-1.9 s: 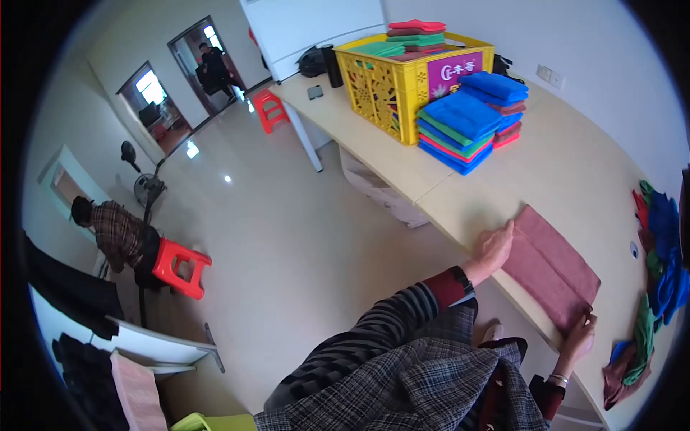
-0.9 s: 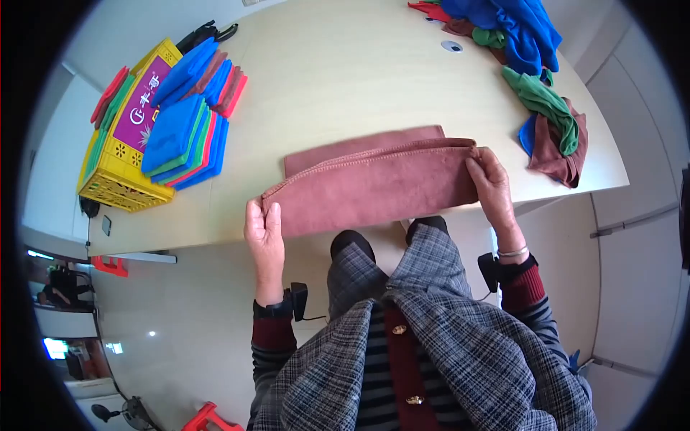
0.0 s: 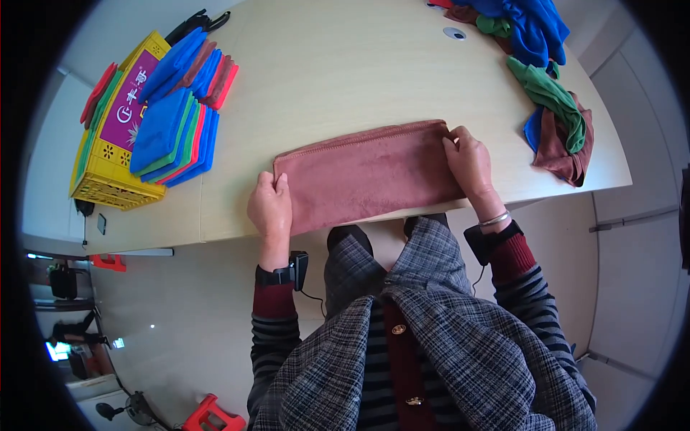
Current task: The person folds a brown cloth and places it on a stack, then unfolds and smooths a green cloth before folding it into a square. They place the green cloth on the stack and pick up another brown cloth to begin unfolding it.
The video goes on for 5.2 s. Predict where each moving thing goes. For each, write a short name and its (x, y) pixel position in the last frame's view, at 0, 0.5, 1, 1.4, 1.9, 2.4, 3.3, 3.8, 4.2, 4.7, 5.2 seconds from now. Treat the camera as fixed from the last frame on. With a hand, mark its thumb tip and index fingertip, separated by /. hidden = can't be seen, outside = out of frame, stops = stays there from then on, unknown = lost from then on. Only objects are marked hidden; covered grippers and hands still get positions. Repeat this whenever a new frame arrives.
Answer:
brown folded cloth: (369, 176) (369, 174) (358, 177) (348, 191) (369, 179) (376, 180) (375, 181) (372, 180) (373, 173) (362, 173) (408, 156)
left hand: (282, 177)/(273, 183) (284, 192)/(265, 179) (279, 202)/(261, 190) (345, 192)/(343, 174) (306, 187)/(287, 162) (357, 189)/(347, 159) (403, 221)/(406, 214) (290, 195)/(275, 204) (301, 176)/(294, 168) (277, 178)/(278, 168) (401, 110)/(402, 105)
right hand: (445, 138)/(451, 134) (458, 155)/(464, 147) (455, 162)/(460, 152) (342, 188)/(331, 163) (430, 147)/(436, 120) (365, 181)/(361, 150) (399, 166)/(398, 138) (399, 167)/(397, 139) (400, 159)/(399, 131) (359, 171)/(363, 141) (378, 194)/(378, 165)

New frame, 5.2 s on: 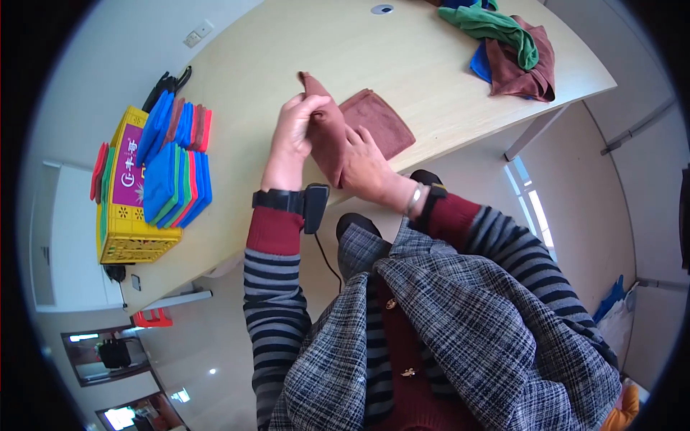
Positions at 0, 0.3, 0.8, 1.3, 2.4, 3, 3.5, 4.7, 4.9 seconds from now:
brown folded cloth: (347, 129) (363, 124) (366, 126) (363, 126) (362, 132) (360, 129) (360, 127) (355, 134) (355, 141)
left hand: (319, 94)/(322, 90) (381, 98)/(377, 101) (341, 129)/(326, 119) (365, 166)/(338, 127) (373, 162)/(347, 129) unknown
right hand: (337, 171)/(330, 147) (364, 203)/(359, 183) (368, 203)/(353, 172) (328, 153)/(323, 131) (390, 114)/(384, 104) (390, 101)/(393, 102) (386, 107)/(389, 101) (352, 117)/(351, 97) (357, 117)/(356, 97)

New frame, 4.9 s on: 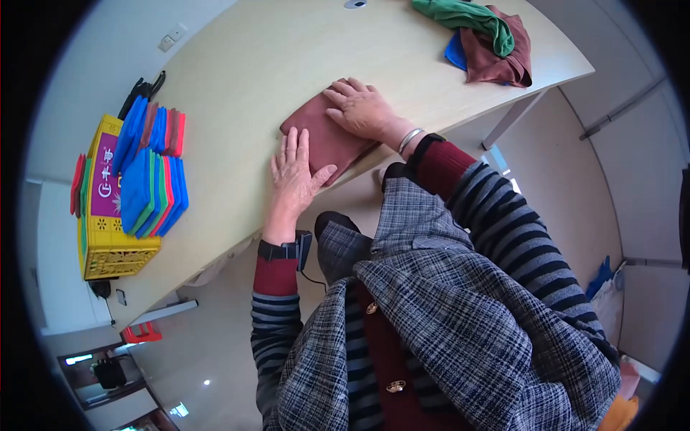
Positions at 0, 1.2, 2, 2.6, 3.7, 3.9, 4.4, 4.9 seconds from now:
brown folded cloth: (329, 134) (339, 127) (322, 133) (300, 132) stops
left hand: (335, 167)/(301, 130) (336, 144)/(312, 119) (298, 149)/(278, 130) (290, 140)/(281, 120) (302, 149)/(277, 132) (330, 174)/(306, 148) (347, 190)/(327, 153) (343, 196)/(323, 161)
right hand: (331, 110)/(329, 89) (312, 120)/(309, 103) (352, 113)/(362, 90) (288, 132)/(286, 112) (302, 113)/(295, 93) (279, 159)/(265, 146) (283, 129)/(277, 114) (281, 159)/(268, 136)

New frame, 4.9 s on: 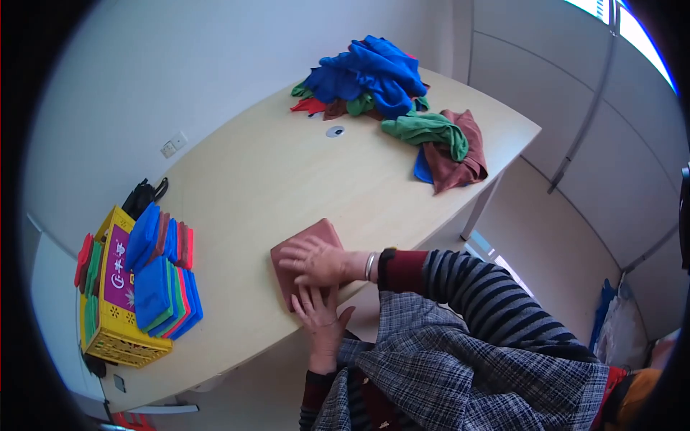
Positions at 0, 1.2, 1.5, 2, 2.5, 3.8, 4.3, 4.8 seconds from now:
brown folded cloth: (308, 262) (312, 265) (306, 268) (304, 271) (305, 275) (310, 270) stops
left hand: (350, 308)/(332, 282) (313, 296)/(302, 284) (316, 278)/(292, 263) (315, 282)/(289, 269) (314, 288)/(298, 275) (332, 289)/(310, 271) (332, 289)/(309, 272) unknown
right hand: (298, 282)/(284, 262) (315, 272)/(308, 256) (309, 275)/(298, 256) (313, 260)/(299, 243) (313, 262)/(305, 239) (331, 233)/(328, 218) (319, 240)/(318, 237) (322, 235)/(317, 234)

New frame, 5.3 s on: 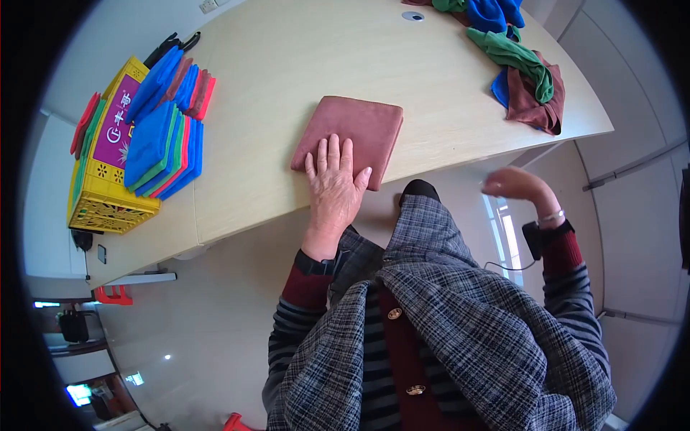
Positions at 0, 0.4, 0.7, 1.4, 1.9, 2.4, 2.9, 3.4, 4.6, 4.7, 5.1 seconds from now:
brown folded cloth: (347, 140) (349, 139) (350, 137) (354, 139) (351, 141) (352, 143) (369, 170) (345, 143) (331, 147) stops
right hand: (484, 185)/(486, 188) (383, 148)/(365, 129) (312, 174)/(299, 154) (343, 176)/(332, 146) (395, 125)/(394, 101) (356, 135)/(349, 110) (407, 179)/(395, 141) (364, 103)/(366, 96) (364, 115)/(373, 96) (339, 116)/(341, 90) (327, 146)/(320, 123)

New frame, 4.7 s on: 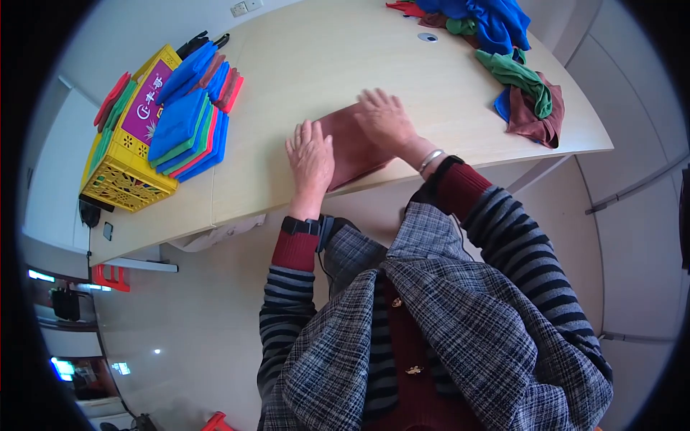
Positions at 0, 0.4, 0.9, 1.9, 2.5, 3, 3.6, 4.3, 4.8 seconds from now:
brown folded cloth: (347, 145) (346, 143) (342, 144) (302, 217) (149, 98) (172, 115) (179, 108) stops
green cloth: (519, 75) (519, 75) (519, 75) (519, 75) (519, 75) (519, 75) (519, 75) (521, 75) (472, 46)
left hand: (329, 141)/(315, 122) (349, 142)/(338, 124) (331, 148)/(311, 133) (277, 218)/(283, 207) (126, 112)/(132, 106) (151, 130)/(154, 131) (258, 152)/(260, 157) (323, 164)/(323, 163) (320, 166)/(319, 163)
right hand: (357, 116)/(360, 95) (344, 142)/(339, 122) (352, 121)/(356, 102) (312, 185)/(302, 159) (365, 169)/(362, 143) (366, 169)/(362, 143) (385, 167)/(379, 158) (552, 104)/(555, 101) (441, 53)/(442, 44)

